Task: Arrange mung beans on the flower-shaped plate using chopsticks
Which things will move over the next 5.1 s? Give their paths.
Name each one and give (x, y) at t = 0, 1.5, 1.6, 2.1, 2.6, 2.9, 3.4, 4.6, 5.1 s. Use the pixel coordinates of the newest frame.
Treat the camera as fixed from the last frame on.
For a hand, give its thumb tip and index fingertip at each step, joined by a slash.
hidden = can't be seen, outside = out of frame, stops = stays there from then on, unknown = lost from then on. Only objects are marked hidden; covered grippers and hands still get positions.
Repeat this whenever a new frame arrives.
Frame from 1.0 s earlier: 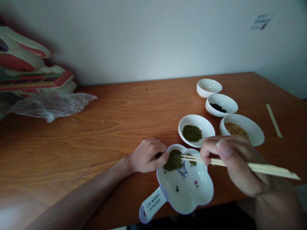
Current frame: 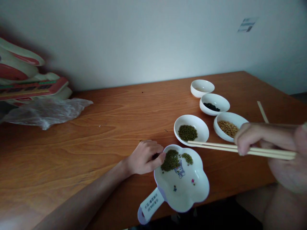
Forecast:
pair of wooden chopsticks: (239, 149) (222, 161) (222, 161) (234, 156) (229, 160) (226, 162) (222, 161) (228, 159) (217, 156)
right hand: (303, 125)/(245, 155) (210, 144)/(209, 166) (209, 144)/(208, 166) (258, 133)/(231, 160) unknown

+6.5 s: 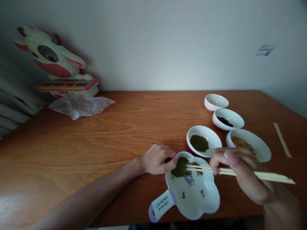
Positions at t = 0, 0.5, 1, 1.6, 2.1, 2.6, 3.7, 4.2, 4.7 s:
pair of wooden chopsticks: (232, 172) (241, 170) (241, 165) (233, 172) (233, 172) (241, 173) (232, 172) (239, 167) (244, 165)
right hand: (224, 154)/(219, 176) (251, 152)/(233, 175) (288, 152)/(248, 170) (227, 153)/(219, 175) (227, 155)/(219, 175) (243, 154)/(228, 176) (226, 157)/(219, 177) (276, 149)/(245, 171) (279, 151)/(246, 173)

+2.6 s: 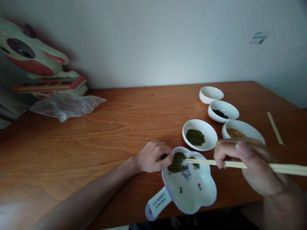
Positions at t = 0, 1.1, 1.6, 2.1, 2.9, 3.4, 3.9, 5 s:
pair of wooden chopsticks: (237, 165) (227, 165) (234, 159) (240, 157) (226, 163) (233, 157) hidden (229, 162)
right hand: (238, 146)/(224, 169) (221, 150)/(214, 170) (272, 139)/(241, 163) (275, 140)/(242, 165) (221, 146)/(213, 167) (264, 143)/(235, 167) unknown

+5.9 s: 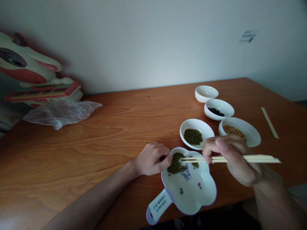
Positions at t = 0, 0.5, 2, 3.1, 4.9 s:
pair of wooden chopsticks: (223, 159) (224, 160) (222, 159) outside hidden

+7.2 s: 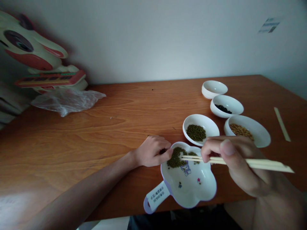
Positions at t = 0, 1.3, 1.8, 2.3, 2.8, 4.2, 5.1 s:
pair of wooden chopsticks: (228, 161) (228, 161) (248, 163) (264, 134) (267, 145) (223, 158) (221, 157)
right hand: (218, 149)/(208, 164) (216, 146)/(211, 163) (250, 144)/(224, 166) outside/(264, 137) (291, 122)/(248, 151) (206, 145)/(207, 163) (206, 142)/(204, 159)

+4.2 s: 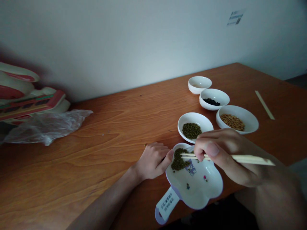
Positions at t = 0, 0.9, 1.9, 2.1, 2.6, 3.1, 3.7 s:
pair of wooden chopsticks: (221, 158) (219, 156) (215, 154) (214, 154) (216, 154) (215, 153) (243, 130)
right hand: (202, 148)/(207, 164) (201, 145)/(204, 160) (201, 142)/(203, 159) (201, 140)/(203, 158) (203, 141)/(205, 158) (203, 141)/(204, 158) outside/(250, 133)

